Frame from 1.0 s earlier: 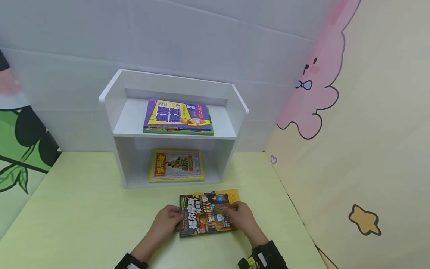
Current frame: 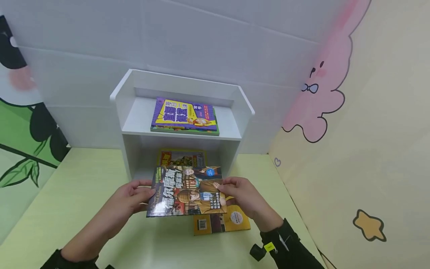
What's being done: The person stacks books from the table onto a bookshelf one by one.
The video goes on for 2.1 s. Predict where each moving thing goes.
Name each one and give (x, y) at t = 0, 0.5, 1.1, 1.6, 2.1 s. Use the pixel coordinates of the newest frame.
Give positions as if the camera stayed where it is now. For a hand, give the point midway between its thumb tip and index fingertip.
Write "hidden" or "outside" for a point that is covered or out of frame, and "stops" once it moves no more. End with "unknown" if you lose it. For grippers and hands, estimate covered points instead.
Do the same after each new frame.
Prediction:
dark illustrated comic book: (187, 191) (183, 144) (185, 110) (184, 113) (185, 114)
left hand: (149, 187) (144, 138) (150, 103) (152, 110) (152, 108)
right hand: (212, 186) (211, 142) (204, 108) (203, 110) (206, 110)

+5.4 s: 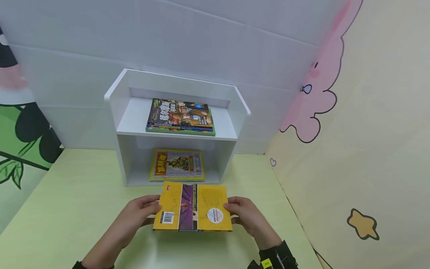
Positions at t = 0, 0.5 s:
yellow book with purple stripe: (193, 207) (182, 179)
left hand: (155, 201) (138, 175)
right hand: (216, 203) (211, 180)

